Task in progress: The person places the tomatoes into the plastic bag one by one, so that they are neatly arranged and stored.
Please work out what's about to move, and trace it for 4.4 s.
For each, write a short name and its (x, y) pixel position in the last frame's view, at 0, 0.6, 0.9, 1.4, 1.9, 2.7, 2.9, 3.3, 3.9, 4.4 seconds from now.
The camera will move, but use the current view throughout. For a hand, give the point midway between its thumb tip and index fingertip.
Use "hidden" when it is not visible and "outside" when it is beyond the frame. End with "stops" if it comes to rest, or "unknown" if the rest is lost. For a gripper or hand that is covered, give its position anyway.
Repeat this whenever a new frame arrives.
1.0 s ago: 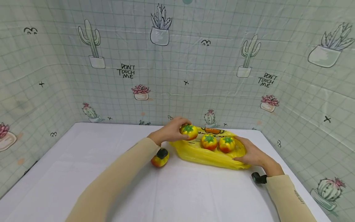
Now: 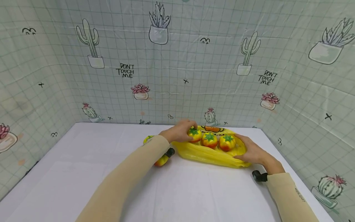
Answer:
left hand: (197, 134) (198, 136) (198, 136) (198, 136) (197, 136) (198, 134) (198, 134) (193, 138) (181, 148) (174, 151)

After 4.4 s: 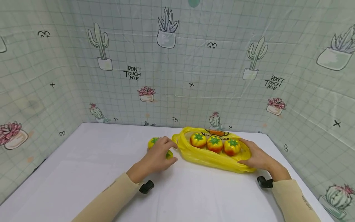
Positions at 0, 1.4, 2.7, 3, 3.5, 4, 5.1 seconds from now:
yellow-red tomato: (168, 155) (165, 157) (165, 158) (165, 158) (166, 158) (169, 157) (194, 149)
left hand: (179, 154) (170, 157) (169, 157) (169, 157) (169, 157) (172, 157) (196, 149)

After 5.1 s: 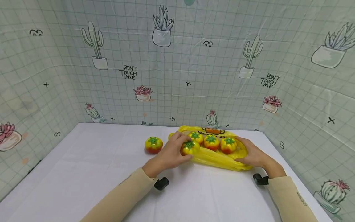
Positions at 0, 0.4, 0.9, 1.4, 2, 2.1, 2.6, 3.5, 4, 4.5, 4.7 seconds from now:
yellow-red tomato: (190, 148) (202, 146) (215, 142) (222, 145) (224, 147) (224, 148) (223, 150) (222, 153) stops
left hand: (193, 148) (205, 145) (218, 142) (224, 144) (226, 146) (226, 147) (225, 150) (223, 152) (223, 150) (220, 148) (215, 149)

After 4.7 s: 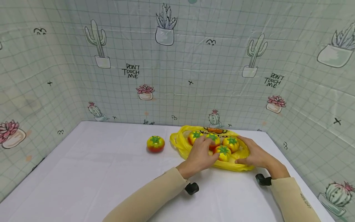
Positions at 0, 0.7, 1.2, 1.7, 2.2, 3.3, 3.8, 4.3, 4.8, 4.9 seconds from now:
left hand: (217, 149) (192, 148) (176, 140) (166, 138) (162, 139) (158, 140) stops

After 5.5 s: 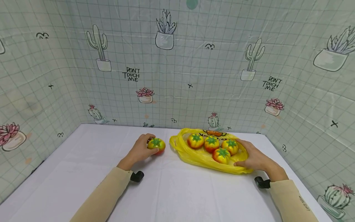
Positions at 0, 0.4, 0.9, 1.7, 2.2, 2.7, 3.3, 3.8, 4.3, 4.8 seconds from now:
yellow-red tomato: (156, 146) (159, 145) (163, 144) (170, 145) (175, 146) (187, 144) (199, 143) (202, 145) (203, 149) (203, 150)
left hand: (159, 143) (161, 142) (165, 141) (172, 143) (177, 143) (189, 141) (201, 140) (204, 143) (205, 146) (204, 148)

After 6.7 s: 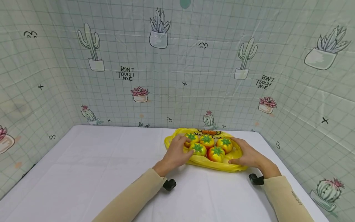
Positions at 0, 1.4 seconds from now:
left hand: (193, 146) (153, 149)

